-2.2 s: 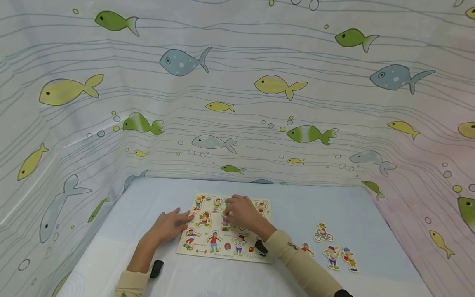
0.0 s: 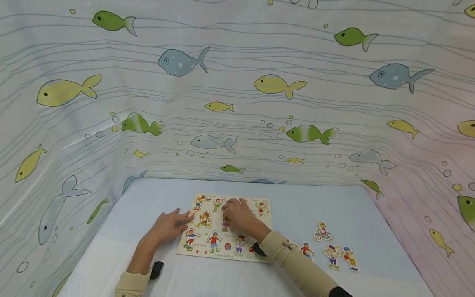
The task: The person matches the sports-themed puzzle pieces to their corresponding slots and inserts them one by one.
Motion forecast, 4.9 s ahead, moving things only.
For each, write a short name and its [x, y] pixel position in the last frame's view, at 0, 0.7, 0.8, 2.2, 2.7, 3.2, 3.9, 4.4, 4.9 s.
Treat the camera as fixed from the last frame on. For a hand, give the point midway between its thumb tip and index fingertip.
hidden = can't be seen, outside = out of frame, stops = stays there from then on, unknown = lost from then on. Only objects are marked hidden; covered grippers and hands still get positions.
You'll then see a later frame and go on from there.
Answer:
right hand: [218, 224] [224, 220] [226, 219] [270, 217] [286, 219] [300, 222] [313, 231] [317, 236] [318, 235]

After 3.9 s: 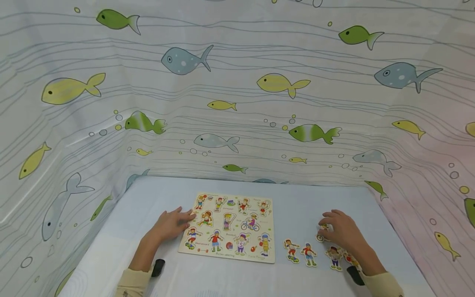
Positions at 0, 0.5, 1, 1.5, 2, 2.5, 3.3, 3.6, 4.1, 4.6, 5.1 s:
child on bicycle puzzle piece: [325, 233] [326, 233] [326, 233] [326, 233] [323, 230] [318, 225] [296, 217] [290, 217] [278, 217] [266, 219] [260, 221]
right hand: [316, 232] [320, 236] [320, 235] [320, 236] [320, 232] [314, 226] [292, 219] [286, 218] [273, 218] [261, 221] [254, 221]

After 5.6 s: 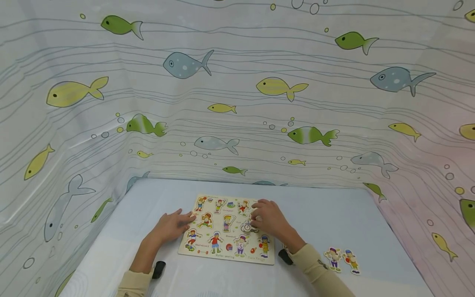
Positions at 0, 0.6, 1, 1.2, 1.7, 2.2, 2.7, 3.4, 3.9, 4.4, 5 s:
right hand: [246, 224] [245, 227] [244, 226] [244, 227] [245, 227] [245, 226] [252, 223] [270, 232] [277, 241] [281, 251] [284, 251]

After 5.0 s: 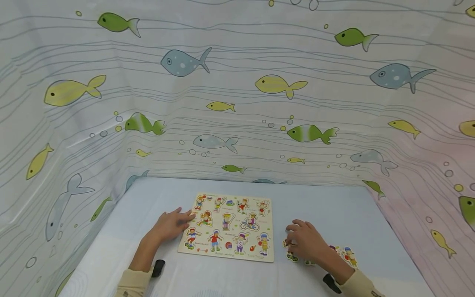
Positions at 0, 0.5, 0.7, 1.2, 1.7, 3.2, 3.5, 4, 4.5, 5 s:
skateboarding child puzzle piece: [291, 251] [291, 251] [290, 251] [280, 245] [268, 239] [217, 234] [211, 235] [200, 238] [193, 241] [192, 240]
right hand: [283, 249] [283, 250] [282, 249] [273, 242] [261, 238] [211, 231] [204, 232] [192, 237] [187, 241] [187, 240]

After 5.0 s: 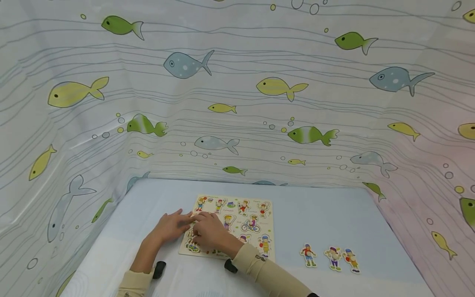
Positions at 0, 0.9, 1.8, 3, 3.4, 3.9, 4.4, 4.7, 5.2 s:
right hand: [188, 242] [184, 240] [197, 231] [240, 230] [253, 230] [273, 234] [287, 240] [296, 246] [303, 253]

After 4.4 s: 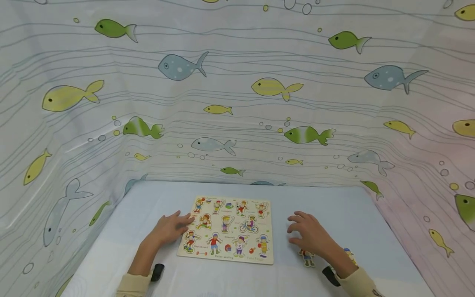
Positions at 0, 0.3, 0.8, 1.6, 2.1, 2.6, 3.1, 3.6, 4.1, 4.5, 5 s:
red-shirted roller skater puzzle piece: [307, 256] [307, 256] [307, 256] [309, 254] [304, 250] [294, 239] [281, 231] [265, 226] [245, 227] [232, 230] [223, 233]
right hand: [285, 240] [293, 246] [301, 253] [304, 258] [301, 252] [291, 242] [277, 234] [261, 230] [242, 229] [228, 233] [218, 235]

